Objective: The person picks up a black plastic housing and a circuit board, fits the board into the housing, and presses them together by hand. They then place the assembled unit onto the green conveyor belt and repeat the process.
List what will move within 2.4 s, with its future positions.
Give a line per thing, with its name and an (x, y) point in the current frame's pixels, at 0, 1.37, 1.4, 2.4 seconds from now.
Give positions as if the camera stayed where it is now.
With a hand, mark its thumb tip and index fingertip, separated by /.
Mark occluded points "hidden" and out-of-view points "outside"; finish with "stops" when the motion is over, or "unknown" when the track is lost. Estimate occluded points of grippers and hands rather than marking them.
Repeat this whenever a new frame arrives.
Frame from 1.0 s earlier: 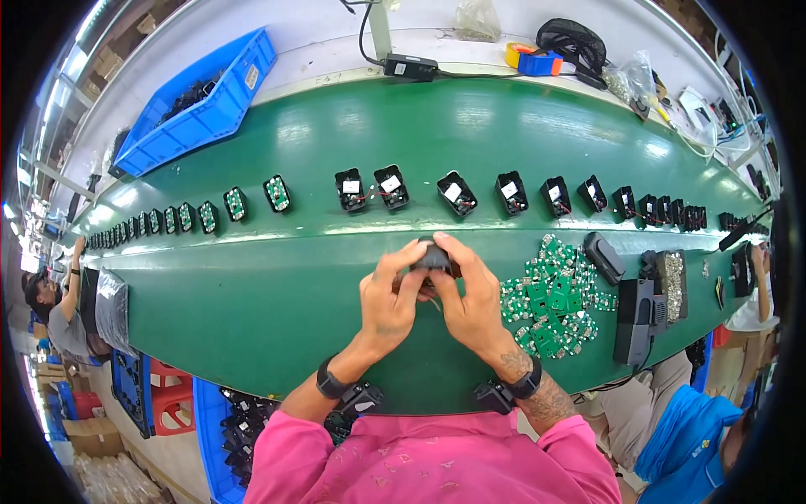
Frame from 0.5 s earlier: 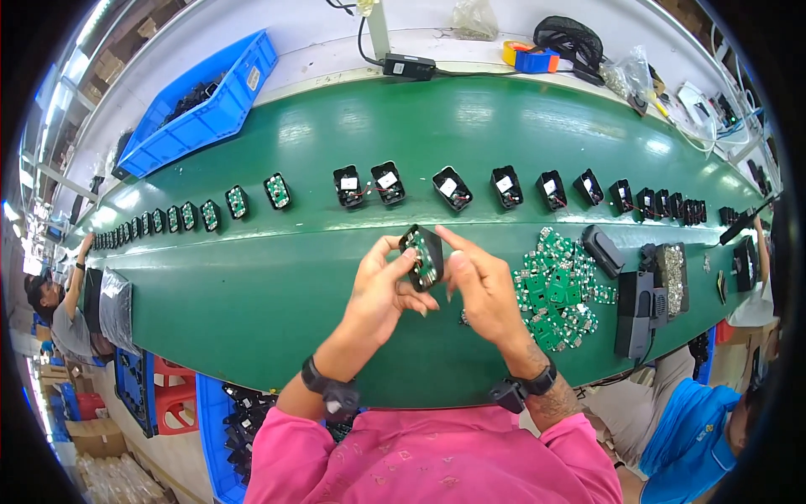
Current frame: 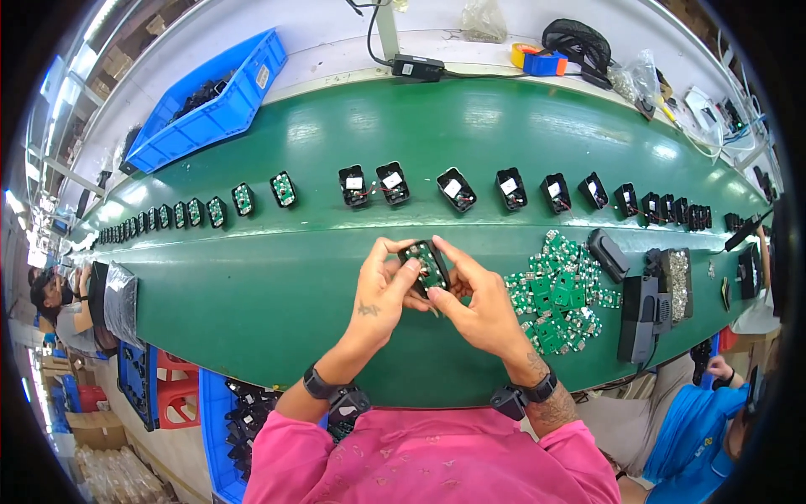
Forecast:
black housing with green circuit board: (426, 267) (312, 185) stops
black housing with white label inside: (354, 186) (356, 207) (355, 215) (437, 299)
small green circuit board: hidden (495, 291) (494, 288) (469, 297)
left hand: (414, 259)/(415, 250) (365, 231)/(354, 183) (362, 239)/(353, 190) (452, 325)/(449, 306)
right hand: (434, 293)/(440, 239) (496, 300)/(505, 289) (495, 298)/(505, 287) (474, 309)/(469, 284)

